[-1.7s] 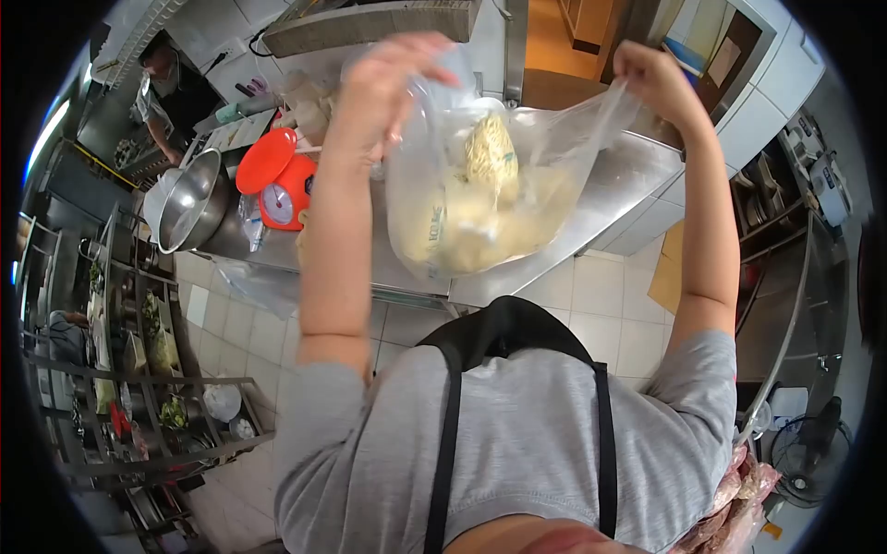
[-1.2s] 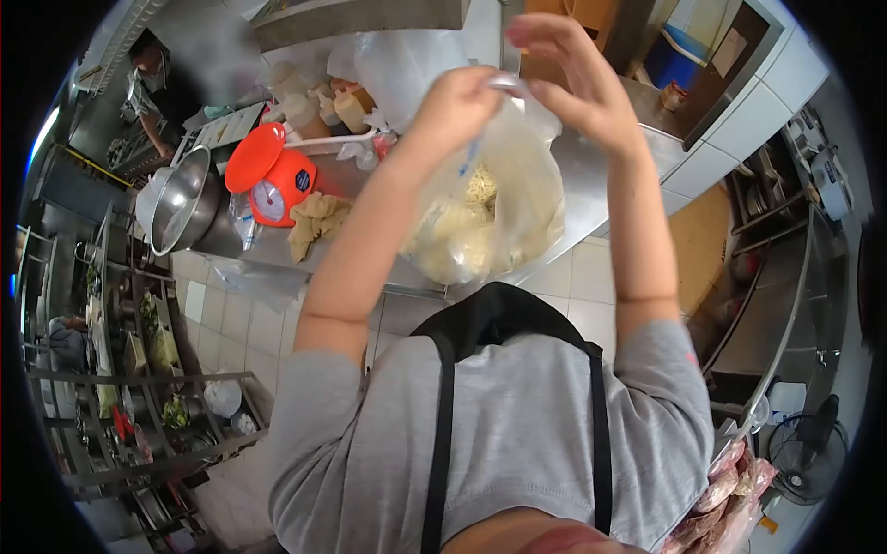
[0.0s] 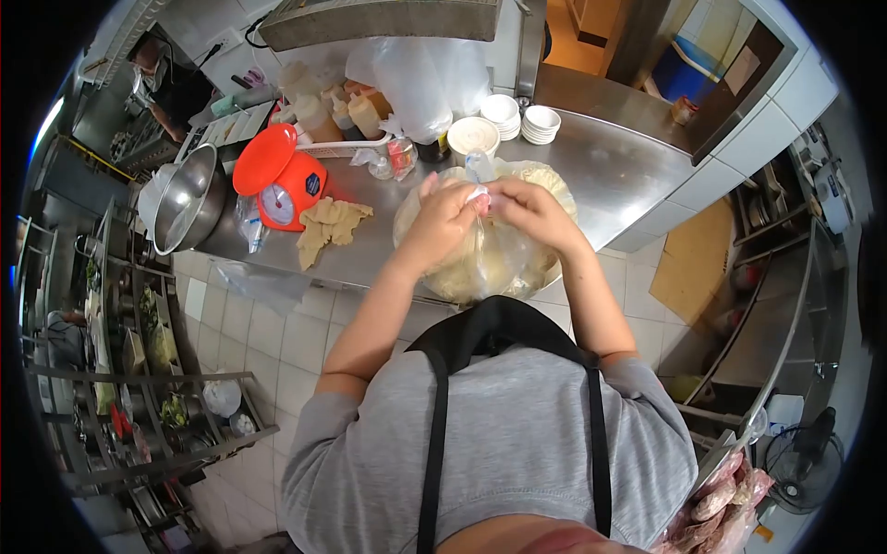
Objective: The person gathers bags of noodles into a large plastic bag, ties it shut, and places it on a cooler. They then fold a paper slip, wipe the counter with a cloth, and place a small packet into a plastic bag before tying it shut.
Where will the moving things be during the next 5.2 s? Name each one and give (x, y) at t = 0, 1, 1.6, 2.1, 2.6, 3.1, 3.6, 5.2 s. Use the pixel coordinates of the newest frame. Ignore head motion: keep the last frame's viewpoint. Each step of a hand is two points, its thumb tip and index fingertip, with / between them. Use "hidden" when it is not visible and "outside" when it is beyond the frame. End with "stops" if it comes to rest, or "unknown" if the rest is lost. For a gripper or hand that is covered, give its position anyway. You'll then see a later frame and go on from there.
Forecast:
large clear plastic bag of noodles: (485, 238) (492, 230) (492, 224) (480, 228) (481, 231) (485, 229) (484, 231) (431, 229)
left hand: (483, 200)/(480, 206) (453, 156)/(449, 165) (481, 177)/(471, 192) (471, 164)/(476, 195) (480, 120)/(486, 150) (490, 202)/(489, 200) (490, 203)/(488, 201) outside
right hand: (494, 205)/(487, 192) (535, 153)/(531, 159) (542, 151)/(550, 181) (475, 188)/(479, 168) (482, 199)/(482, 197) (496, 188)/(496, 190) (511, 206)/(509, 201) outside

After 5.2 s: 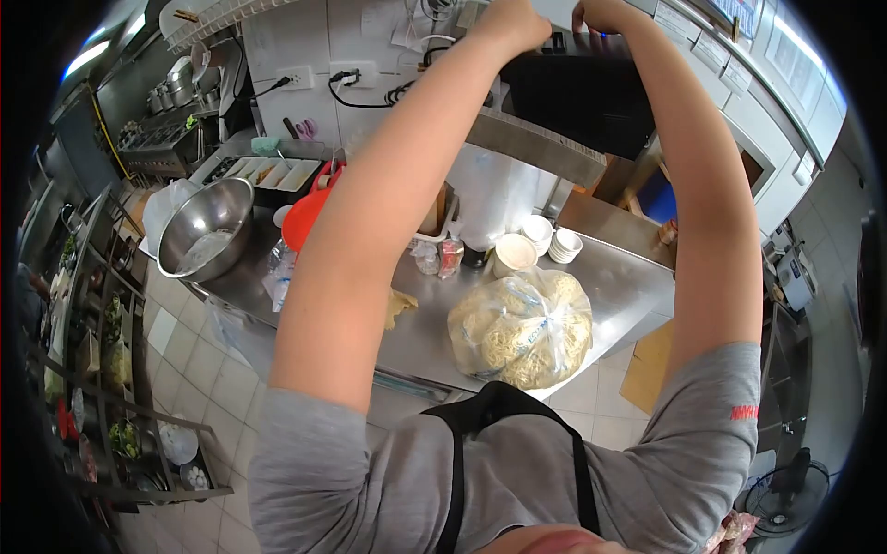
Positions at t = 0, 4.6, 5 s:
white paper slip: hidden (433, 262) (395, 346)
left hand: (544, 26)/(526, 26) (407, 279)/(395, 277) (383, 337)/(377, 334)
right hand: (583, 30)/(581, 38) (454, 251)/(452, 205) (407, 337)/(404, 329)

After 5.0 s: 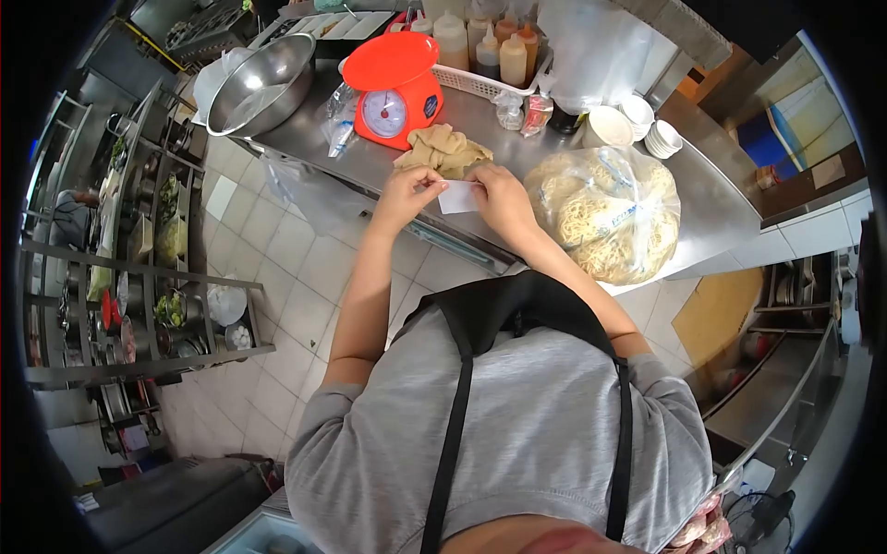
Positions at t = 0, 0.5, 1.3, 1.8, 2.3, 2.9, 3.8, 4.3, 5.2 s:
white paper slip: (459, 197) (454, 208) (456, 209) (458, 206) (456, 208) (455, 210) (396, 149) (585, 196) (389, 296)
left hand: (446, 184)/(440, 181) (436, 203)/(441, 197) (435, 215)/(445, 206) (442, 227)/(445, 208) (441, 226)/(446, 208) (437, 214)/(436, 211) (377, 164)/(371, 165) (558, 202)/(552, 201) (384, 311)/(379, 314)
right hand: (475, 189)/(472, 179) (479, 206)/(472, 200) (481, 214)/(470, 204) (446, 225)/(444, 202) (464, 234)/(473, 203) (475, 213)/(473, 189) (442, 303)/(444, 294) (589, 396)/(583, 385) (430, 163)/(427, 154)

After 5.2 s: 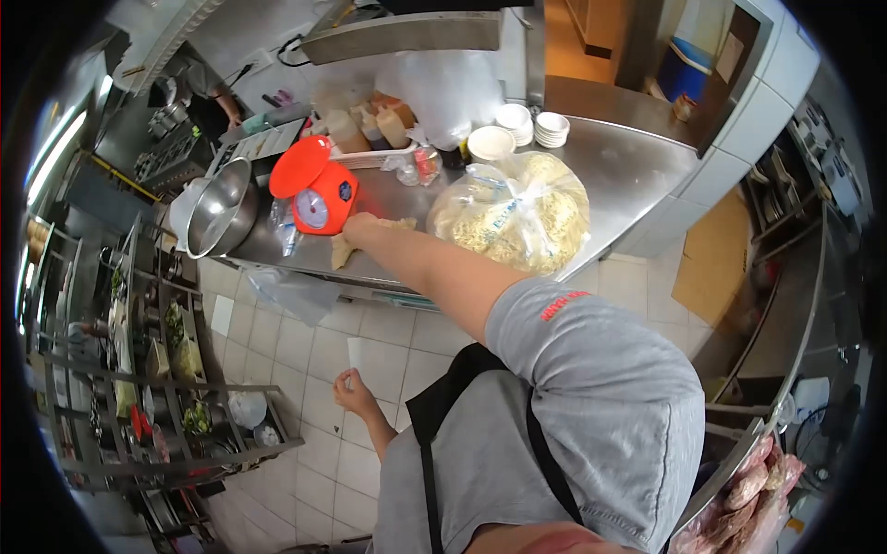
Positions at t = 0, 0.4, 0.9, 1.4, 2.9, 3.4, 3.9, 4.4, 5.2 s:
white paper slip: (355, 355) (371, 371) (436, 388) (448, 406) (552, 184) (628, 172) (606, 116) stops
tan wiping cloth: (363, 238) (489, 157) (641, 122) (586, 121) (405, 215) stops
black pen: hidden hidden hidden hidden hidden (766, 175) (682, 128) (642, 99) (633, 106)
left hand: (353, 368)/(351, 371) (374, 378)/(370, 381) (436, 389)/(431, 393) (446, 407)/(441, 415) (552, 197)/(549, 198) (631, 177)/(629, 178) (609, 117)/(603, 115) (601, 108)/(602, 107) (632, 133)/(632, 123)
right hand: (354, 237)/(351, 230) (518, 119)/(501, 108) (637, 117)/(638, 114) (609, 126)/(599, 121) (680, 311)/(669, 304) (766, 163)/(757, 159) (672, 111)/(669, 122) (635, 116)/(630, 108) (633, 126)/(624, 110)

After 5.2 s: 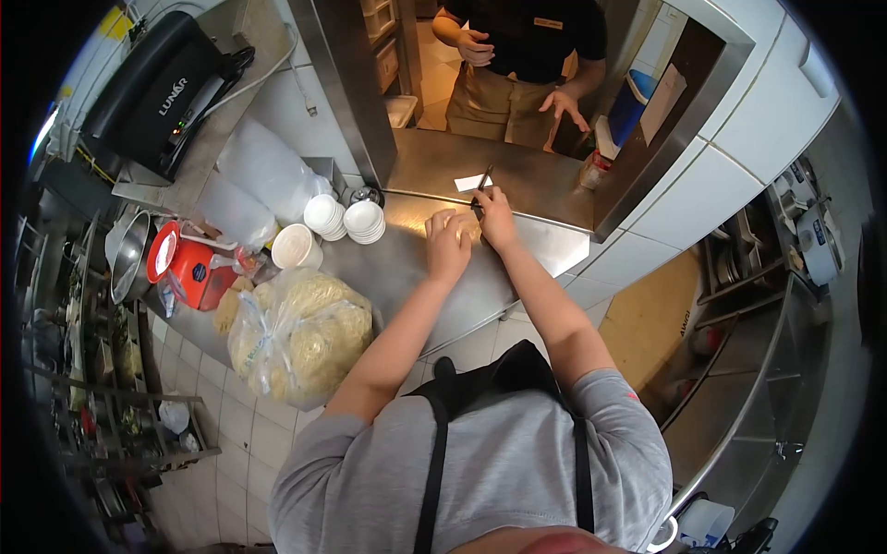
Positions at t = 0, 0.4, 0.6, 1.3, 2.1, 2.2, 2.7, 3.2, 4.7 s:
left hand: (462, 229)/(464, 215) (373, 342)/(379, 334) (328, 366)/(331, 359) (194, 446)/(194, 449) (136, 424)/(134, 419) (133, 421)/(131, 416) (155, 381)/(153, 373) (197, 358)/(189, 329) (203, 348)/(195, 330)
right hand: (486, 208)/(475, 188) (485, 254)/(473, 240) (498, 287)/(488, 274) (502, 427)/(504, 425) (391, 408)/(394, 405) (374, 409)/(378, 408) (318, 438)/(323, 439) (359, 499)/(365, 496) (364, 497)/(367, 496)

